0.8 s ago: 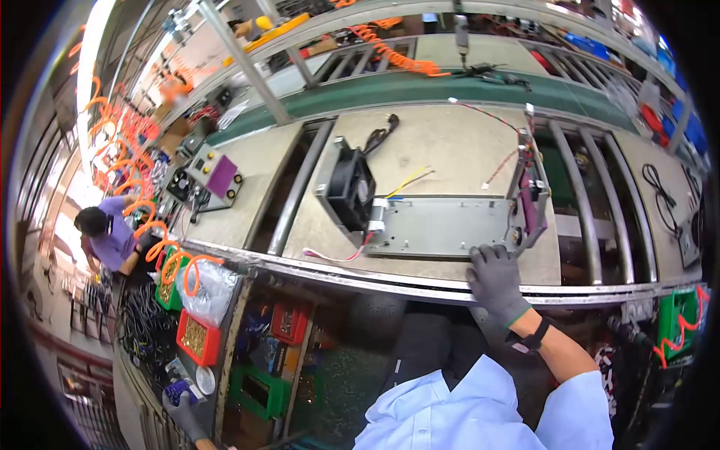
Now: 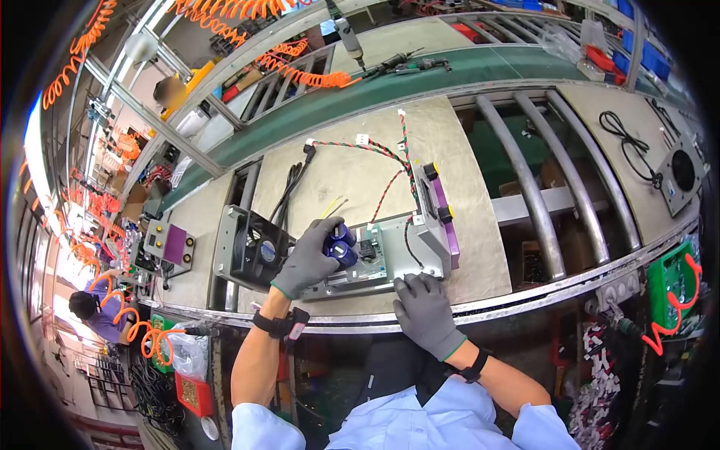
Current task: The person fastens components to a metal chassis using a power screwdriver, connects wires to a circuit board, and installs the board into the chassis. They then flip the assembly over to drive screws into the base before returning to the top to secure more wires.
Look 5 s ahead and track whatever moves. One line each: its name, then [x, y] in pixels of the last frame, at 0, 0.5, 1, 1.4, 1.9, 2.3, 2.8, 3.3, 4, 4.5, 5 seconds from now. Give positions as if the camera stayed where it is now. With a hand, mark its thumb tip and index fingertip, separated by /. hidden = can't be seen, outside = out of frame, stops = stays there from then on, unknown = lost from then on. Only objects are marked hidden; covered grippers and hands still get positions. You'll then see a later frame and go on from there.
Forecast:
circuit board with four blue capacitors: [353, 254] [359, 255] [371, 252] [383, 249] [386, 248] [375, 249] stops
pneumatic screwdriver with orange coiled hose: [349, 38] [349, 38] [349, 38] [349, 38] [349, 38] [349, 38] [349, 38] [348, 31] [354, 105] [367, 267] [410, 257]
small round white dish of screws: [209, 427] [209, 427] [209, 427] [209, 427] [209, 427] [209, 427] [209, 427] [209, 427] [209, 427] [206, 426] [241, 395]
left hand: [335, 263]/[341, 221] [337, 255]/[343, 222] [360, 260]/[352, 219] [384, 273]/[365, 216] [390, 273]/[372, 221] [384, 317]/[375, 285] [383, 327]/[381, 308] [378, 332]/[380, 314] [212, 385]/[204, 381] [210, 421]/[203, 418] [254, 400]/[224, 391]
right hand: [400, 302]/[400, 282] [399, 299]/[399, 279] [407, 279]/[398, 250] [429, 270]/[415, 257] [431, 267]/[410, 244] [390, 314]/[377, 286] [341, 60]/[366, 51] [338, 43]/[353, 41] [237, 143]/[290, 107] [355, 296]/[351, 282] [385, 267]/[389, 257]

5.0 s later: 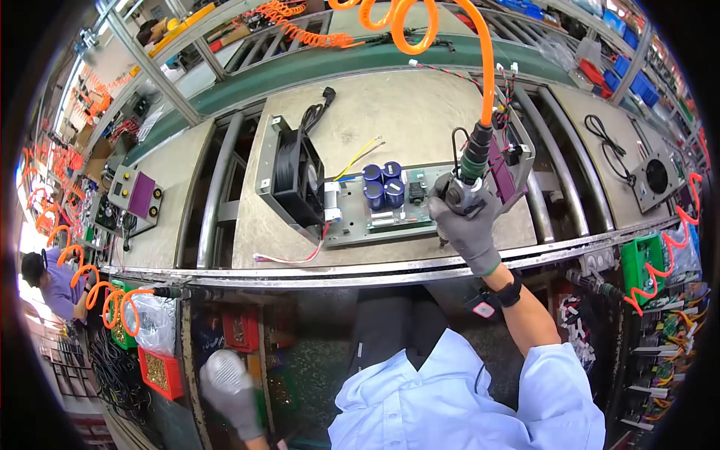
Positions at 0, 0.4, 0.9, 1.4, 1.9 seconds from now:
pneumatic screwdriver with orange coiled hose: [462, 191] [487, 206] [489, 212] [462, 214] [435, 203]
small round white dish of screws: [226, 370] [414, 276] [416, 269] stops
left hand: [243, 376]/[206, 367] [419, 297]/[400, 254] [426, 291]/[418, 256] [423, 287]/[406, 248] [423, 286]/[403, 249]
right hand: [431, 203]/[436, 193] [451, 213]/[458, 202] [449, 221]/[461, 217] [421, 228]/[430, 203] [402, 216]/[403, 203]

